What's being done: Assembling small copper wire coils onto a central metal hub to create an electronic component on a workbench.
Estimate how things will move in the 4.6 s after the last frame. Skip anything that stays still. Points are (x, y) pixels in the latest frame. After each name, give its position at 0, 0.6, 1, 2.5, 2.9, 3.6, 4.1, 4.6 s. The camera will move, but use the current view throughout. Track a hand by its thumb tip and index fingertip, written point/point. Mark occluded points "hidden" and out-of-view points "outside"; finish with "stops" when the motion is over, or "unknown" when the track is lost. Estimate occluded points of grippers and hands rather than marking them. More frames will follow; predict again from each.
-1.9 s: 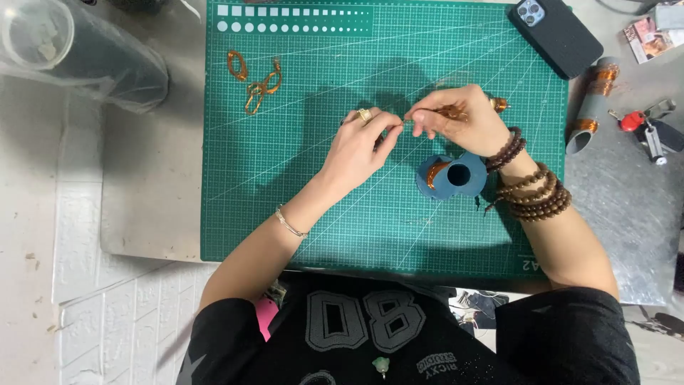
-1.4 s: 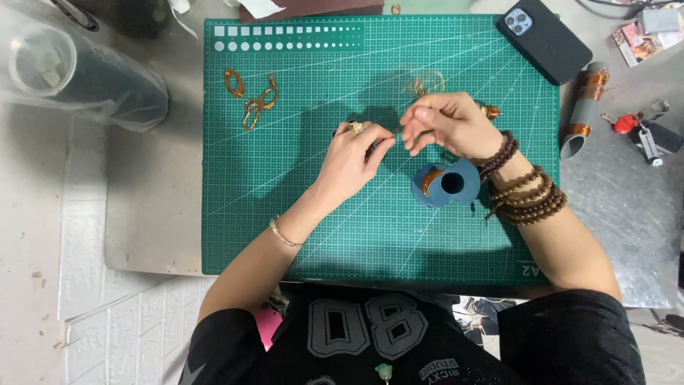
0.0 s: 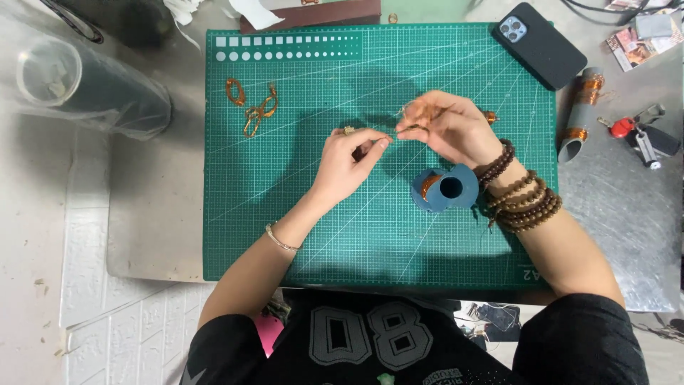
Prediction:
loose tangle of thin copper wire: (411, 115) (416, 91) (407, 93) (398, 91) (390, 88) (415, 93) (394, 94) (384, 88)
left hand: (383, 143)/(391, 144) (388, 142)/(390, 142) (391, 144)/(393, 144) (392, 146)/(398, 141) (393, 151)/(402, 146) (392, 145)/(396, 144) (395, 146)/(401, 142) (376, 146)/(377, 133)
right hand: (426, 118)/(406, 110) (398, 126)/(396, 123) (410, 114)/(402, 128) (399, 129)/(394, 128) (402, 130)/(395, 129) (397, 134)/(408, 141) (405, 125)/(402, 132) (404, 120)/(400, 127)

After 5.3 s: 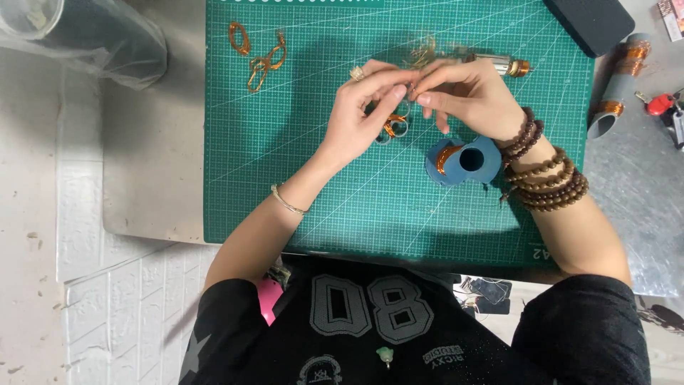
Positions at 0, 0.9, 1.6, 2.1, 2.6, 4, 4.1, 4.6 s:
loose tangle of thin copper wire: (425, 53) (405, 57) (385, 56) (379, 57) (371, 58) (368, 41) (366, 40) (357, 38)
left hand: (403, 91)/(416, 75) (405, 92)/(408, 89) (406, 93)/(403, 91) (389, 77)/(375, 101) (390, 84)/(380, 105) (384, 75)/(404, 58) (380, 73)/(400, 56) (379, 63)/(381, 56)

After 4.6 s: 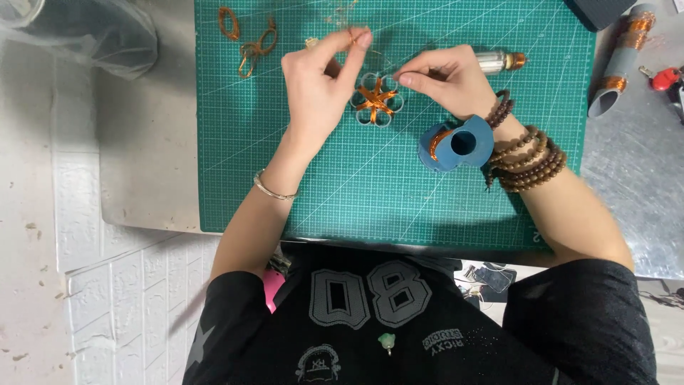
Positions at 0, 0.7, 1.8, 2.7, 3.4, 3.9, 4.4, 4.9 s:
loose tangle of thin copper wire: (344, 17) (356, 16) (381, 8) (330, 2) (357, 19) outside (401, 19) (405, 12)
left hand: (365, 41)/(368, 35) (385, 39)/(389, 10) (357, 33)/(404, 17) (385, 17)/(348, 54) (355, 20)/(319, 38) (372, 19)/(352, 61) (412, 74)/(366, 99) (417, 51)/(421, 34)
right hand: (400, 78)/(394, 77) (399, 75)/(393, 80) (408, 71)/(398, 80) (408, 66)/(407, 71) (418, 52)/(404, 60) (436, 36)/(420, 42) (410, 50)/outside (426, 17)/(417, 16)

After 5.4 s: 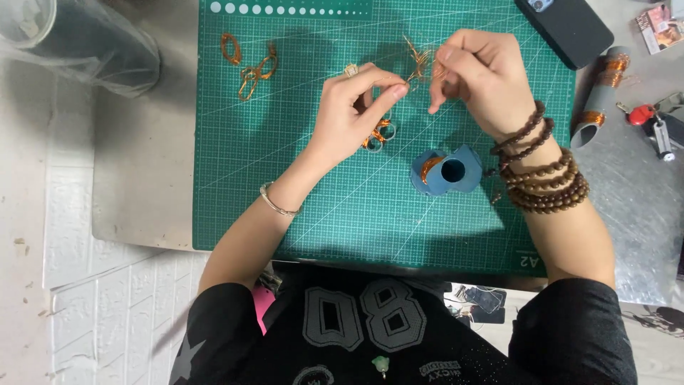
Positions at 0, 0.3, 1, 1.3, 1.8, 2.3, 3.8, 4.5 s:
loose tangle of thin copper wire: (417, 62) (410, 65) (416, 71) (414, 73) (406, 61) (399, 67) (403, 82) (393, 63)
left hand: (402, 90)/(407, 88) (406, 102)/(409, 97) (409, 110)/(400, 106) (410, 111)/(397, 105) (380, 77)/(401, 80) (385, 84)/(393, 82) (390, 112)/(401, 70) (380, 82)/(387, 70)
right hand: (435, 51)/(440, 81) (429, 56)/(426, 81) (427, 60)/(417, 81) (423, 65)/(414, 81) (419, 65)/(415, 77) (417, 70)/(409, 77) (406, 80)/(407, 77) (409, 75)/(402, 72)

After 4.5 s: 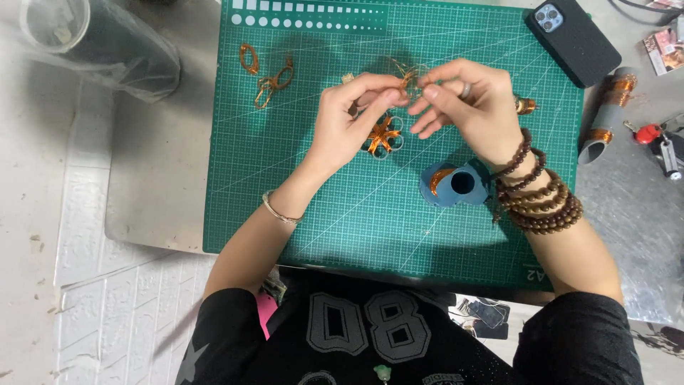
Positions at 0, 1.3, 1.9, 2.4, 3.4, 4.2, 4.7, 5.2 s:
loose tangle of thin copper wire: (409, 79) (421, 97) (416, 86) (412, 93) (441, 49) (438, 89) (424, 81) (424, 106)
left hand: (396, 97)/(403, 86) (407, 111)/(410, 89) (404, 106)/(403, 104) (406, 104)/(407, 92) (370, 77)/(384, 59) (412, 113)/(407, 99) (402, 104)/(407, 94) (410, 113)/(410, 102)
right hand: (424, 91)/(417, 87) (422, 110)/(416, 92) (430, 88)/(430, 93) (414, 104)/(422, 102) (506, 26)/(513, 31) (481, 49)/(485, 55) (450, 85)/(461, 38) (427, 93)/(420, 88)

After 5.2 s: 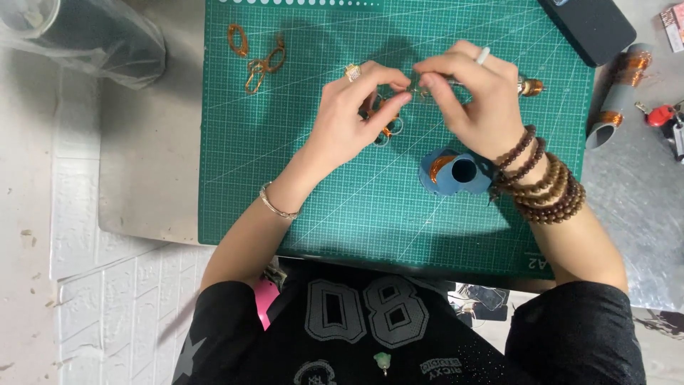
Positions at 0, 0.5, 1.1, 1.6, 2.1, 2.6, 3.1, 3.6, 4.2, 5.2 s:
loose tangle of thin copper wire: (421, 89) (438, 97) (415, 83) (475, 35) (488, 22) (457, 66) (445, 55) (436, 37) (453, 34) (523, 33)
left hand: (407, 96)/(407, 85) (402, 93)/(404, 91) (393, 83)/(394, 82) (396, 90)/(411, 88) (401, 96)/(406, 100) (409, 102)/(419, 102) (406, 95)/(409, 87) (401, 92)/(408, 86) (388, 74)/(397, 75) (377, 135)/(373, 91)
right hand: (424, 74)/(417, 69) (420, 98)/(408, 67) (424, 81)/(427, 82) (428, 76)/(435, 79) (429, 84)/(432, 76) (434, 84)/(428, 88) (414, 85)/(411, 101) (423, 68)/(412, 76) (451, 56)/(440, 62) (543, 14)/(535, 35)

